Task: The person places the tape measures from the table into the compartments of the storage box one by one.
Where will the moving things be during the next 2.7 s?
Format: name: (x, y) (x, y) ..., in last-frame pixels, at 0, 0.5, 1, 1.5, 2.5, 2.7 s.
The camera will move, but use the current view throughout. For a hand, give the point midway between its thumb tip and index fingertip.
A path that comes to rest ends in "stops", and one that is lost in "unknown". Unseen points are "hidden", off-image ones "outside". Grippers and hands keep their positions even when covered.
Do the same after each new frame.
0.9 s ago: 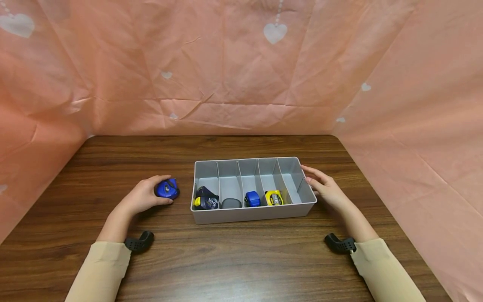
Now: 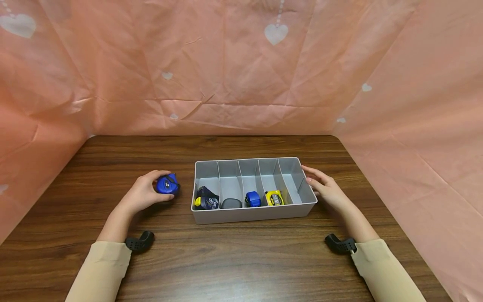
blue tape measure with black strap: (168, 185) (168, 184) (169, 181) (170, 179) (176, 173) (177, 172)
left hand: (177, 185) (177, 183) (178, 181) (179, 179) (186, 173) (187, 173)

